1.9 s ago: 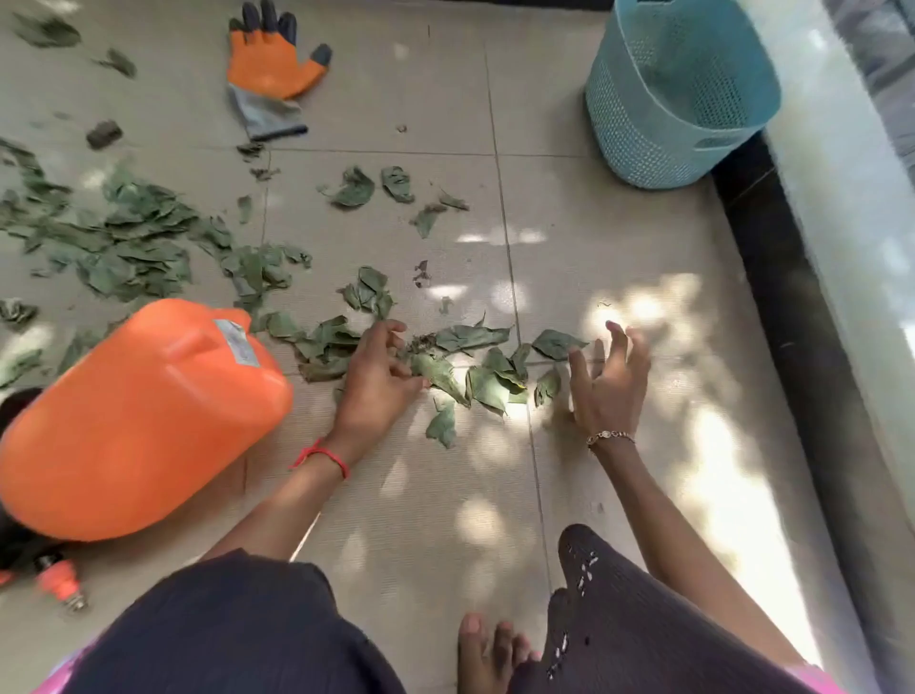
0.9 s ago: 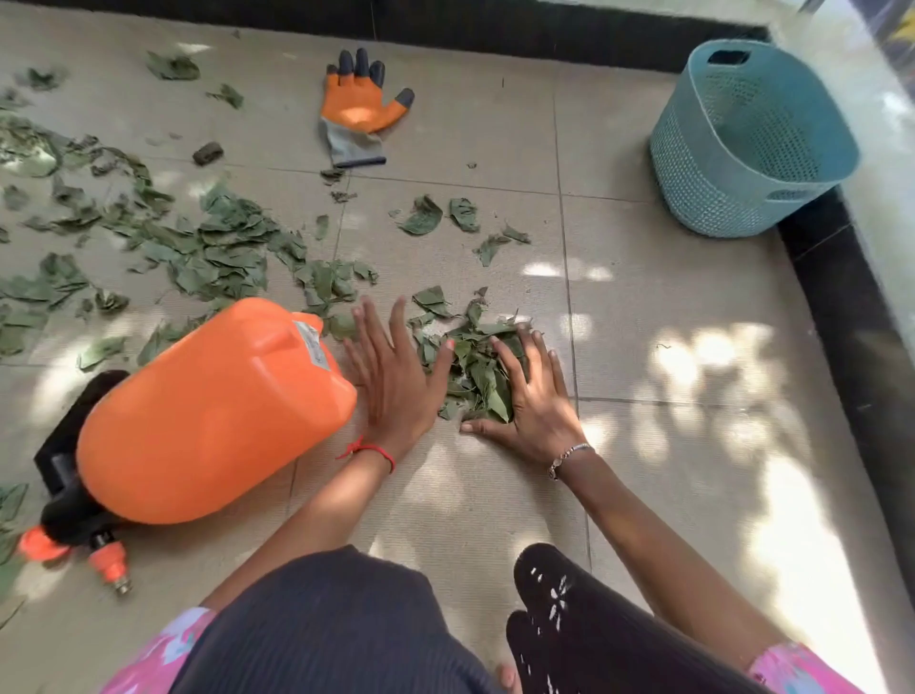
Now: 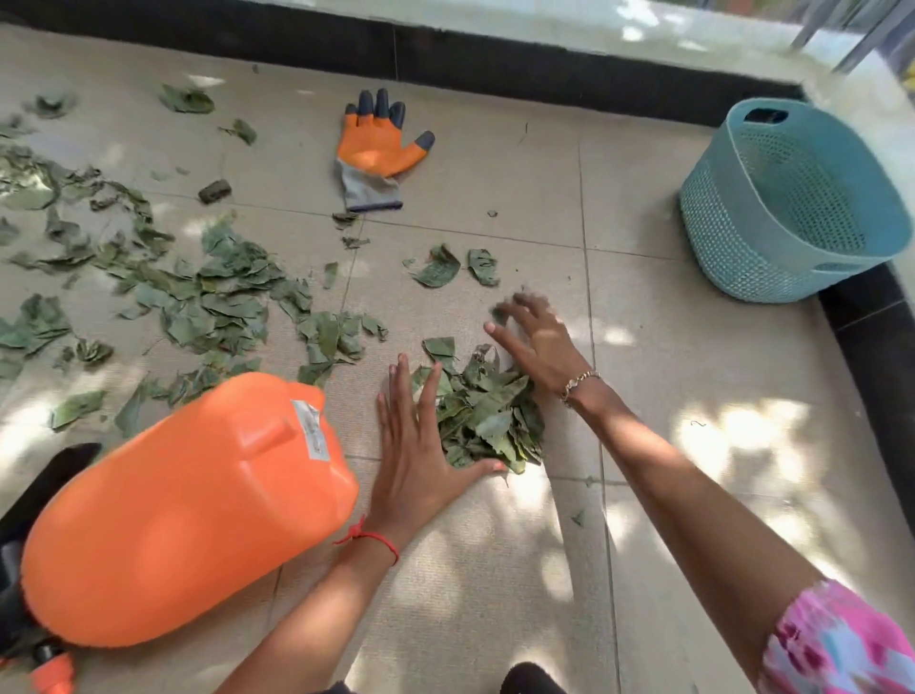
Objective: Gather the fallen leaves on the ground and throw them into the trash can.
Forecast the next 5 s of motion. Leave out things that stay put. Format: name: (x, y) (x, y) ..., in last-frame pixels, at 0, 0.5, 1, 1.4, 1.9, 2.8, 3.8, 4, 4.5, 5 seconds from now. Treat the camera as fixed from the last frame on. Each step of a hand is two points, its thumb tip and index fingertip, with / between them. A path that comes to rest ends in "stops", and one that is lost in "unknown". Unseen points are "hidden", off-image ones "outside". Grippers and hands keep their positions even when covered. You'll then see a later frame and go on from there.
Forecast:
bunch of green leaves: (486, 412) (484, 405) (487, 407) (486, 414) (466, 416) (460, 450) (440, 439) (434, 474) (421, 484) (438, 488)
small handful of green leaf scraps: hidden hidden hidden hidden hidden (462, 370) (462, 370) (461, 376) (473, 410) (522, 394)
left hand: (512, 465)/(434, 356) (504, 458)/(434, 356) (503, 455)/(432, 357) (501, 460)/(444, 358) (502, 463)/(445, 361) (486, 421)/(482, 399) (462, 429)/(438, 411) (456, 457)/(451, 429) (436, 470)/(428, 447) (455, 473)/(449, 454)
right hand: (487, 324)/(493, 307) (441, 289)/(446, 248) (489, 316)/(471, 307) (511, 432)/(514, 342) (480, 461)/(468, 384) (458, 490)/(475, 397) (431, 501)/(484, 397) (433, 446)/(470, 354) (448, 397)/(462, 397) (505, 384)/(514, 397)

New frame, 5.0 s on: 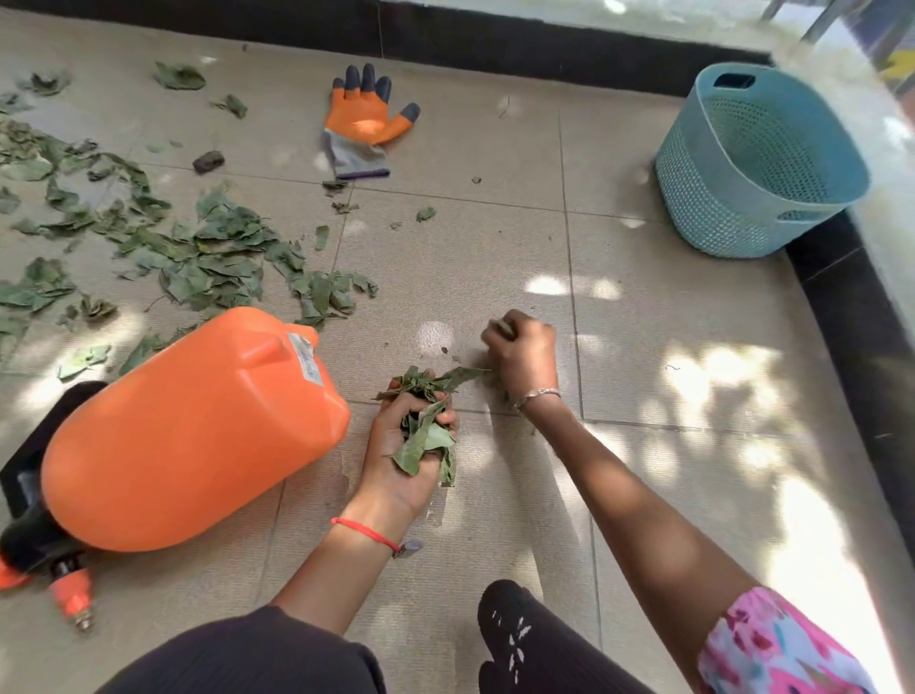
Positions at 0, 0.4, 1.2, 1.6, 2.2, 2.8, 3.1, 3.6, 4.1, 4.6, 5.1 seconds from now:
bunch of green leaves: (426, 418) (428, 418) (417, 425) (417, 423) (425, 422) (430, 422) (425, 421) (444, 392) outside hidden hidden
small handful of green leaf scraps: (503, 332) (542, 343) (456, 348) (497, 345) (560, 341) (524, 363) (497, 371) (550, 368) hidden hidden hidden
left hand: (441, 403)/(435, 386) (440, 402)/(436, 387) (432, 409)/(429, 390) (428, 404)/(427, 384) (437, 405)/(434, 384) (440, 405)/(439, 389) (435, 404)/(433, 390) (449, 375)/(453, 357) outside unknown
right hand: (489, 331)/(497, 341) (527, 320)/(537, 352) (432, 374)/(439, 343) (467, 355)/(478, 355) (556, 310)/(561, 329) (504, 334)/(502, 360) (488, 365)/(486, 353) (532, 335)/(531, 336) outside unknown

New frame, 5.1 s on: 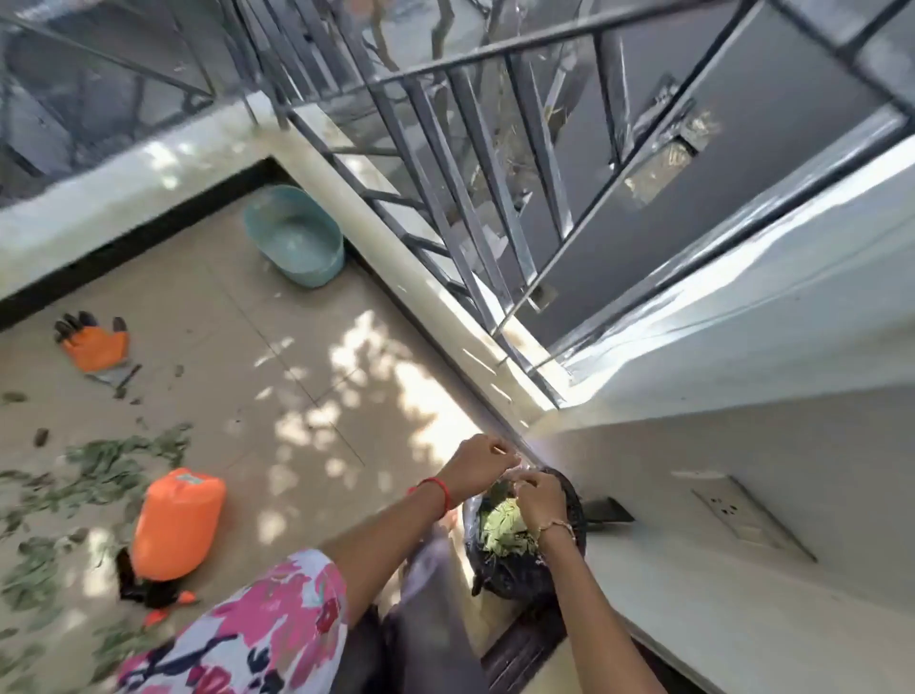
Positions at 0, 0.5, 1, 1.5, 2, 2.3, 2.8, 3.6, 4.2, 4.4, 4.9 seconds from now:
large bunch of green leaves: (169, 444) (169, 444) (169, 444) (169, 444) (169, 444) (169, 444) (169, 444) (118, 466) (112, 471) (99, 485) (76, 544)
left hand: (515, 461)/(519, 464) outside outside outside outside outside outside (81, 427)/(34, 480) (71, 455)/(32, 469) (55, 469)/(26, 476) (33, 511)/(47, 523)
right hand: (520, 488)/(506, 481) outside outside outside outside outside outside (25, 461)/(14, 468) (58, 456)/(45, 469) (33, 467)/(23, 474) (25, 506)/(4, 520)

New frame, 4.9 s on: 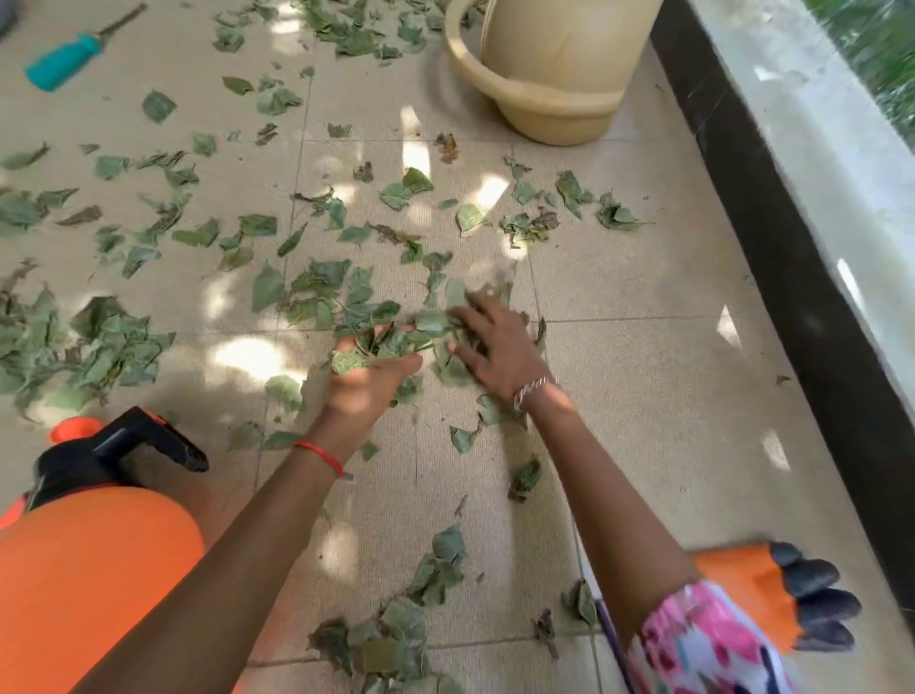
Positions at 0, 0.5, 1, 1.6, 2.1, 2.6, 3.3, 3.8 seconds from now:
large bunch of green leaves: (383, 346) (360, 366) (370, 392) (393, 389) (396, 390) (357, 386) (345, 493) (340, 535)
handful of green leaves: (389, 637) (389, 637) (389, 637) (389, 637) (389, 637) (389, 637) (429, 490) (425, 556)
left hand: (418, 354)/(399, 353) (396, 379)/(361, 381) (408, 381)/(413, 375) (411, 354)/(432, 353) (424, 377)/(441, 374) (354, 361)/(387, 359) (351, 467)/(379, 474) (343, 512)/(361, 554)
right hand: (450, 339)/(448, 306) (404, 432)/(448, 351) (463, 352)/(467, 366) (416, 379)/(421, 373) (411, 408)/(420, 331) (367, 560)/(409, 427) (375, 559)/(399, 482) (486, 613)/(568, 592)

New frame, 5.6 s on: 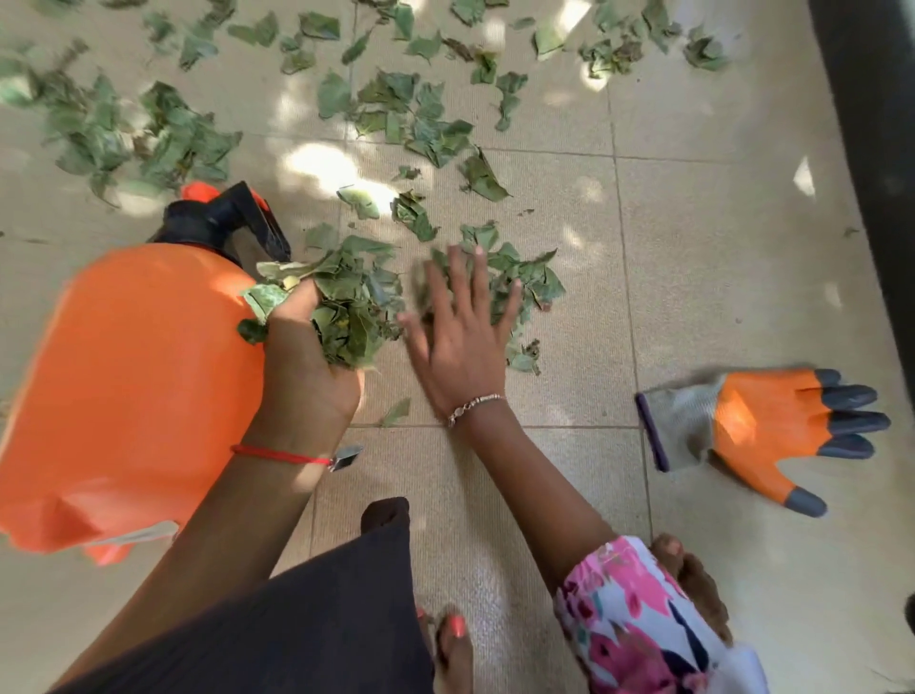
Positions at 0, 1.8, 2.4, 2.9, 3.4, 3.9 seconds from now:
large bunch of green leaves: (336, 303) (349, 325) (353, 328) (356, 331) (355, 330) (357, 321)
handful of green leaves: (493, 293) (473, 290) (482, 299) (471, 291) (459, 269) (468, 277)
left hand: (341, 296)/(378, 275) (356, 295)/(352, 293) unknown
right hand: (401, 316)/(430, 262) (400, 379)/(479, 286) unknown

